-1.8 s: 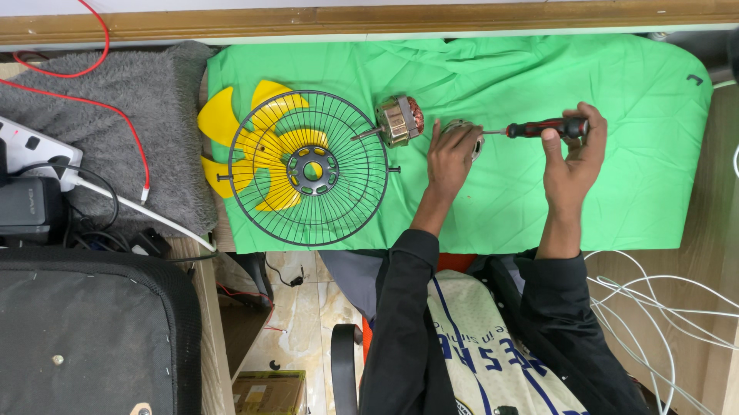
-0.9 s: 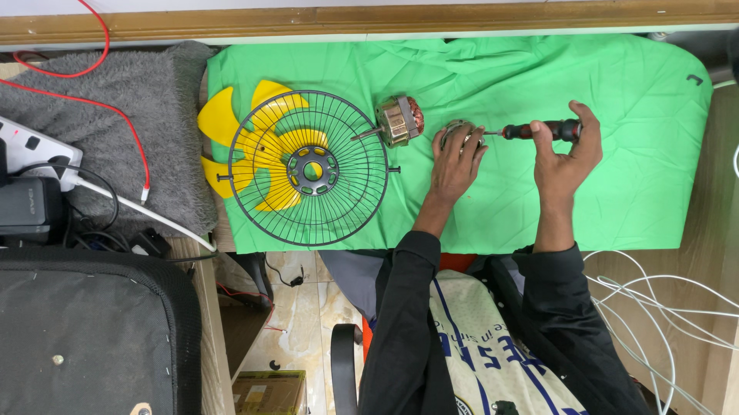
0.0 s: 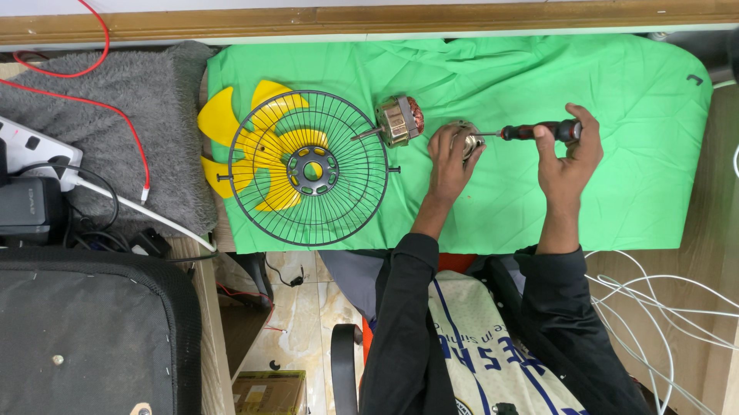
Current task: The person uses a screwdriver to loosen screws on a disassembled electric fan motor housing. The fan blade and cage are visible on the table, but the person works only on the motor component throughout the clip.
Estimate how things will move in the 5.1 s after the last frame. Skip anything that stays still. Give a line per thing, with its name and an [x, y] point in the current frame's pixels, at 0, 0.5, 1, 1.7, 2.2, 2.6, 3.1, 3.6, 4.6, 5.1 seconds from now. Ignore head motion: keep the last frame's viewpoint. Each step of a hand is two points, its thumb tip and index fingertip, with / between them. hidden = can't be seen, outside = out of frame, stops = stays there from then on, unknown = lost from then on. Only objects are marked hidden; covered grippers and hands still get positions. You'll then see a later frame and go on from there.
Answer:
right hand: [539, 128]/[571, 98] [541, 124]/[577, 95] [536, 127]/[576, 103] [541, 131]/[573, 103] [541, 129]/[591, 93] [547, 132]/[581, 99] [544, 135]/[590, 106] [537, 144]/[581, 101] [544, 132]/[577, 101] [537, 134]/[574, 98]

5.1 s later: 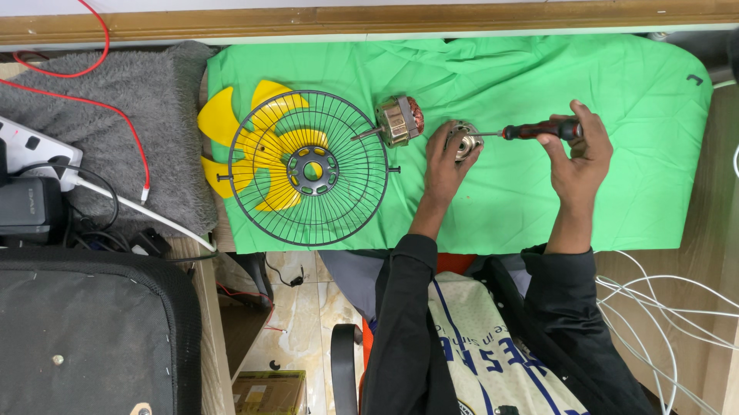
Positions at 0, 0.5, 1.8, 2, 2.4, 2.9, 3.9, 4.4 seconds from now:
right hand: [537, 134]/[574, 98] [535, 128]/[576, 92] [549, 131]/[591, 99] [549, 122]/[583, 99] [540, 127]/[580, 103] [545, 127]/[581, 94] [550, 128]/[587, 100] [549, 138]/[577, 107]

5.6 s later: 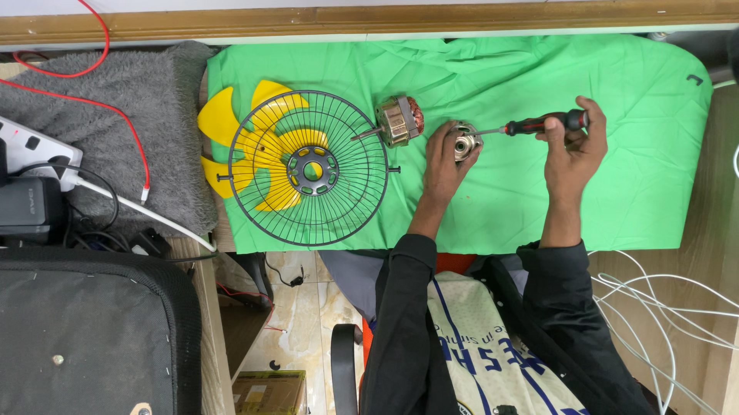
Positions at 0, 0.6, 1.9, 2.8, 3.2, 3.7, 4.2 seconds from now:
right hand: [550, 121]/[578, 96] [541, 133]/[583, 97] stops

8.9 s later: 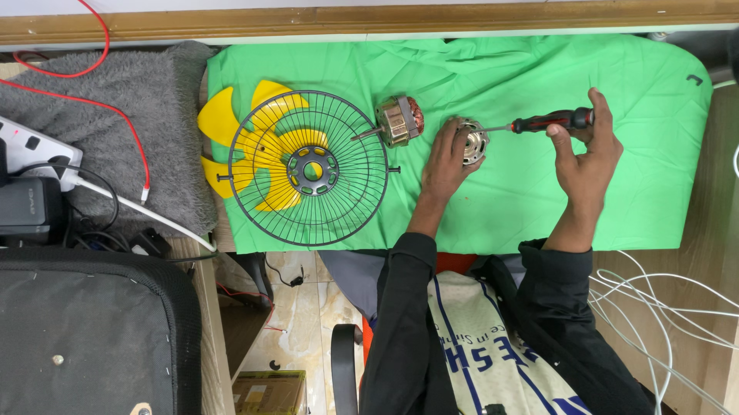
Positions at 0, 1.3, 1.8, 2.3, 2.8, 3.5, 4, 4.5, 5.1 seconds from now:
right hand: [547, 127]/[593, 92] [545, 139]/[575, 99] [541, 135]/[570, 100] [530, 139]/[559, 111] [554, 142]/[581, 108] [537, 135]/[584, 97] [548, 137]/[586, 97] [553, 143]/[582, 103] [548, 144]/[578, 108]

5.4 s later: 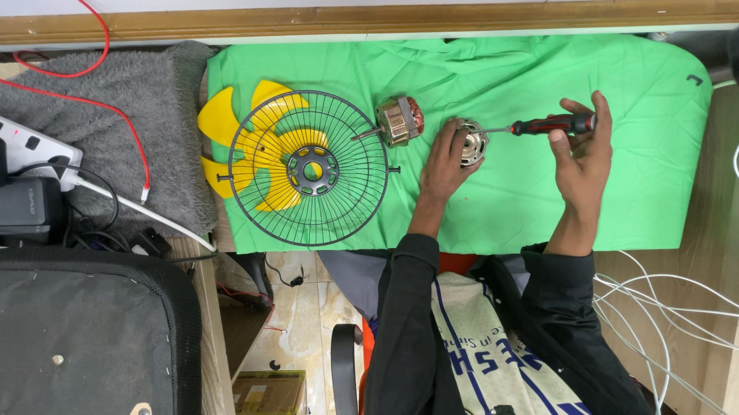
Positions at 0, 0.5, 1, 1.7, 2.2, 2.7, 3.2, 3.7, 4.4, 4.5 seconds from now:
red and black screwdriver: [537, 126] [532, 125] [531, 126] [530, 122] [532, 122] [534, 132] [535, 138] [556, 143] [541, 128] [544, 130]
right hand: [552, 127]/[596, 95] [549, 137]/[591, 98] [550, 143]/[584, 104] [538, 125]/[570, 92] [538, 132]/[581, 94] [547, 141]/[584, 107] [545, 150]/[572, 121] [571, 152]/[608, 131] [547, 132]/[598, 92] [548, 129]/[586, 96]

